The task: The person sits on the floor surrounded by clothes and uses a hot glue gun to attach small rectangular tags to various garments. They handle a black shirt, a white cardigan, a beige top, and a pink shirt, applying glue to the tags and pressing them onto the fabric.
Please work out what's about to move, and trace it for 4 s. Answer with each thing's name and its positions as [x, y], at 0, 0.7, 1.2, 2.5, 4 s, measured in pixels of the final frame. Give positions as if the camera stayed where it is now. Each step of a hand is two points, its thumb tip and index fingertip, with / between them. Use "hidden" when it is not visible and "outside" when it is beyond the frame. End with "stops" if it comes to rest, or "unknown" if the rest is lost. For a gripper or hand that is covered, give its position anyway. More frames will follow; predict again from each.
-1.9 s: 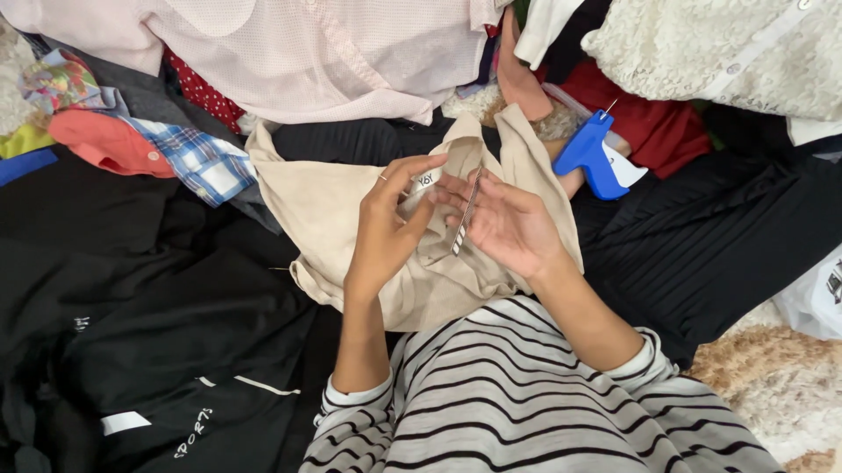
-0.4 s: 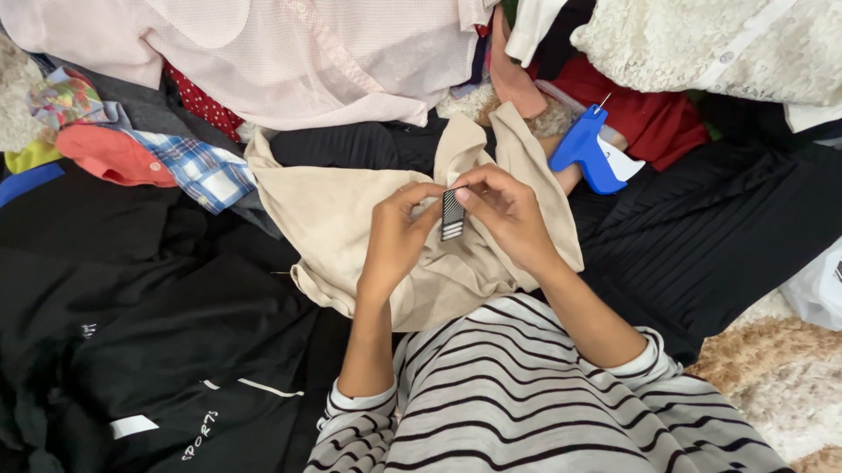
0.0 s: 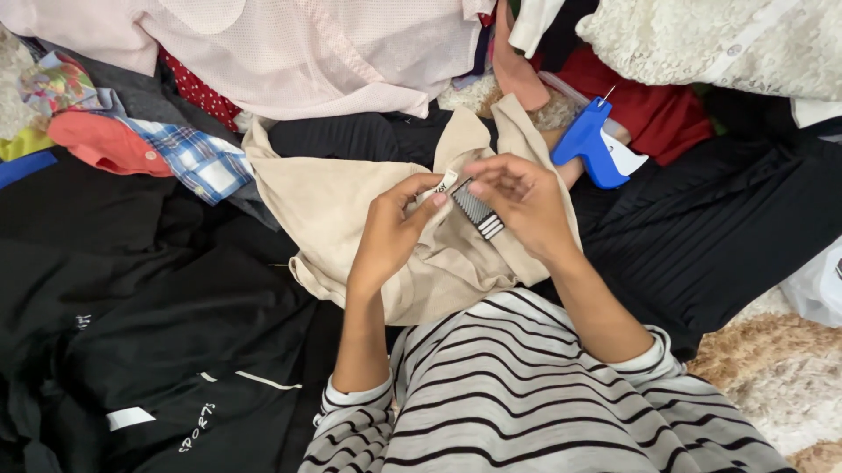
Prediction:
blue tagging gun: [593, 145] [593, 145] [582, 139] [509, 213] [523, 219]
black-and-white striped tag: [478, 210] [469, 211] [459, 198] [444, 180] [472, 209]
right hand: [464, 184]/[465, 165] [455, 186]/[459, 170] [576, 181]/[607, 121] [467, 236]/[465, 218] [486, 233]/[483, 210]

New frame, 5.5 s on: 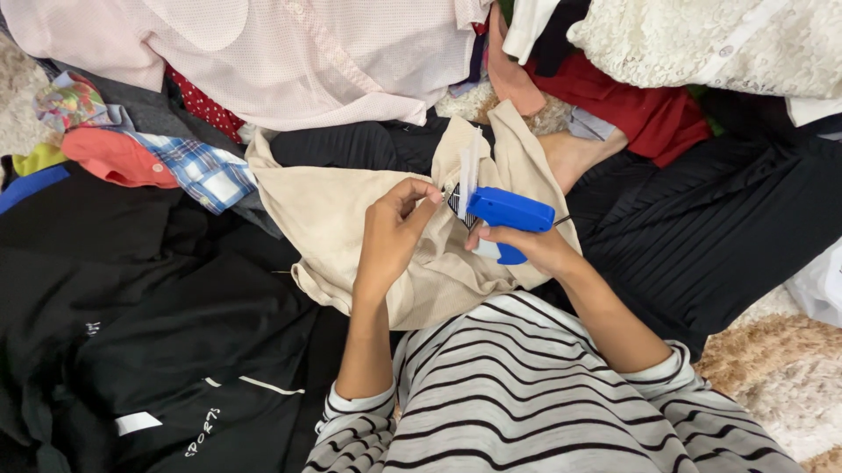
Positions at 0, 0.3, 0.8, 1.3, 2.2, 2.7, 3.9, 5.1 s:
blue tagging gun: [509, 218] [499, 224] [502, 218] [508, 217] [527, 186] [570, 143] [571, 156] [571, 156]
beige knit top: [418, 243] [418, 241] [418, 242] [415, 243] [414, 235] [425, 233] [679, 131] outside
black-and-white striped tag: [458, 202] [459, 212] hidden hidden [413, 177] [433, 185] [713, 95] hidden
left hand: [435, 198]/[442, 197] [449, 206]/[453, 204] [447, 200]/[454, 191] [453, 200]/[461, 190] [381, 169]/[369, 159] [413, 180]/[391, 147] [487, 66]/outside outside
right hand: [474, 234]/[471, 240] [459, 228]/[463, 225] [468, 227]/[469, 198] [468, 211]/[479, 240] [504, 201]/[527, 174] [567, 179]/[592, 136] outside outside

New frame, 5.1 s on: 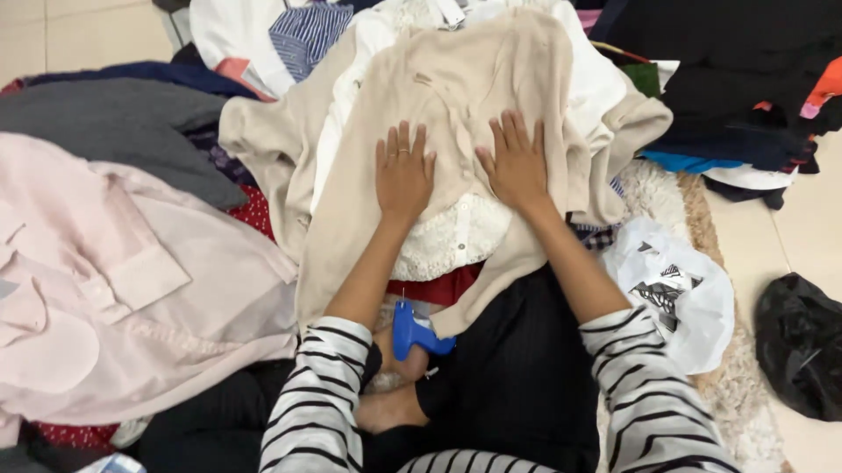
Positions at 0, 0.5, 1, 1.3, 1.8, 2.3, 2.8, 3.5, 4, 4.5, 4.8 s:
beige knit top: [458, 125] [405, 194] stops
pale pink button-up shirt: [118, 289] [118, 289] [132, 275] [130, 278] [163, 364] [272, 418] [257, 336] [266, 332] [268, 395] [304, 401] [314, 390]
left hand: [433, 154]/[422, 128] [381, 281]/[377, 261] [154, 358]/[100, 397] [96, 398]/[101, 392] outside outside outside outside outside [250, 364]/[247, 362] [284, 329]/[279, 325]
right hand: [478, 149]/[492, 122] [441, 248]/[446, 223] [257, 273]/[261, 227] [267, 243]/[276, 238] [292, 309]/[286, 321] [364, 382]/[348, 362] [403, 223]/[390, 211] [369, 340]/[378, 330] [393, 397]/[377, 371] [359, 381]/[356, 367] [337, 365]/[326, 358]

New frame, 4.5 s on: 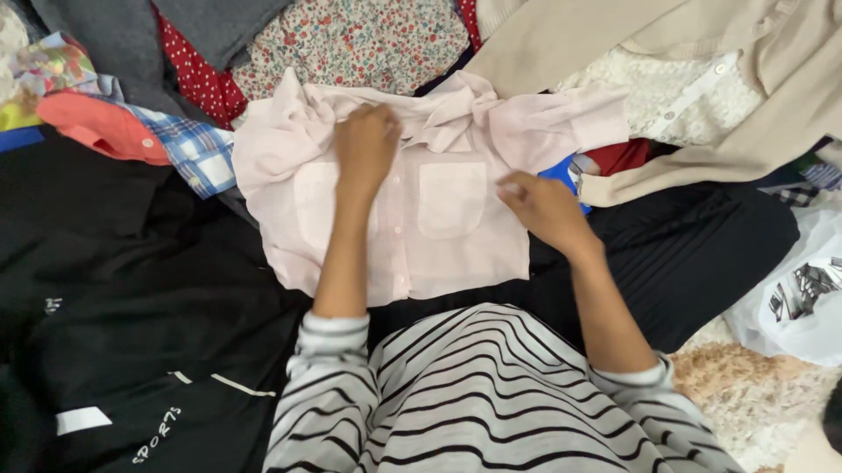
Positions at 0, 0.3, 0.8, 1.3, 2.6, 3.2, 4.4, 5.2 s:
left hand: [396, 127]/[394, 123] [432, 114]/[430, 106] [440, 58]/[411, 6] [376, 51]/[378, 56] [418, 107]/[407, 88] [411, 100]/[405, 85] [418, 108]/[412, 92] [418, 109]/[404, 81]
right hand: [502, 198]/[500, 185] [479, 174]/[471, 162] [446, 116]/[432, 98] [440, 105]/[443, 61] [423, 102]/[418, 90] [412, 106]/[406, 85] [416, 94]/[423, 75] [413, 93]/[426, 78]

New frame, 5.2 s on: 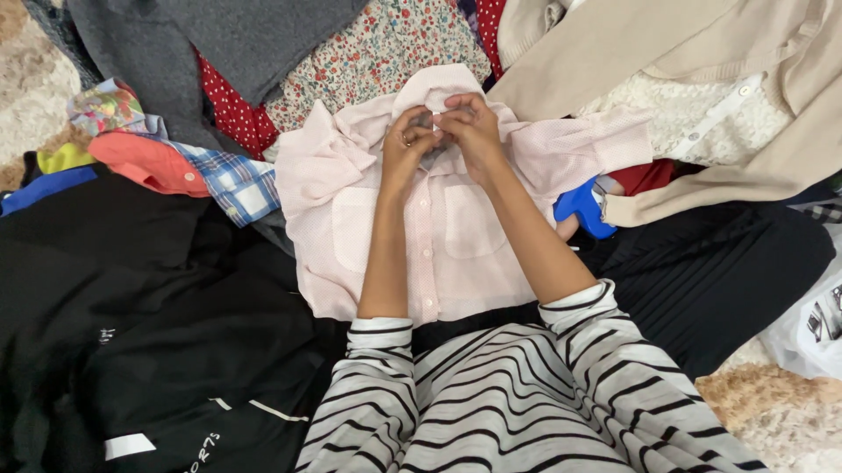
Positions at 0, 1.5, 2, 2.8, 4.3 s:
pale pink button-up shirt: [428, 213] [427, 206] [428, 209] [424, 200] [433, 193]
left hand: [441, 132]/[426, 105] [433, 123]/[429, 110] [425, 114]/[425, 107] [439, 125]/[435, 118] [447, 126]/[448, 126]
right hand: [435, 117]/[448, 101] outside [436, 132]/[442, 118] [562, 178]/[565, 173] [834, 274]/[829, 275]

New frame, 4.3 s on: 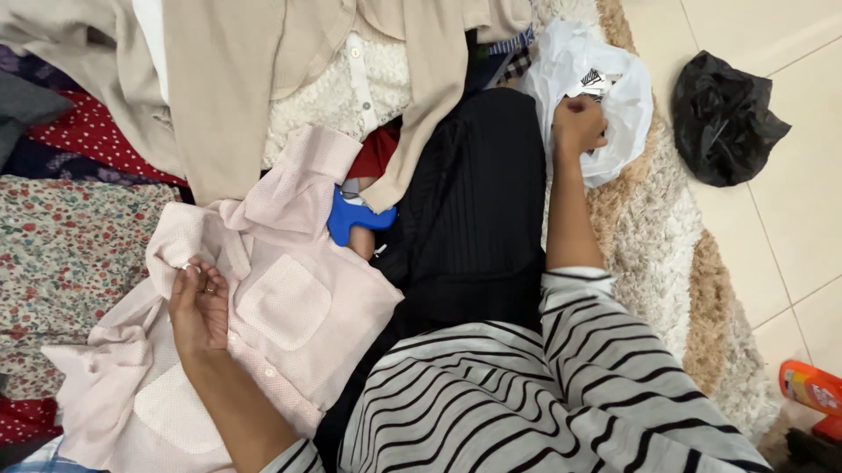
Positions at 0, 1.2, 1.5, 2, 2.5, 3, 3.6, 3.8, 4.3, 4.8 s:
blue tagging gun: [354, 217] [354, 217] [354, 217] [354, 217] [342, 217] [365, 205] [384, 231] [427, 170] [400, 151] [248, 262]
pale pink button-up shirt: [237, 322] [248, 335] [245, 337] [245, 340] [247, 339] [250, 339] [246, 338] [249, 339] stops
left hand: [191, 267]/[193, 265] [226, 267]/[207, 251] [221, 269]/[202, 254] [212, 264]/[200, 257] stops
right hand: [568, 102]/[567, 104] [245, 266]/[209, 263] [244, 268]/[206, 265] [293, 244]/[260, 232] [357, 231]/[340, 199] [365, 220]/[377, 200] [390, 245]/[404, 227] [443, 196]/[452, 167] [363, 159]/[374, 137] [206, 269]/[230, 268]

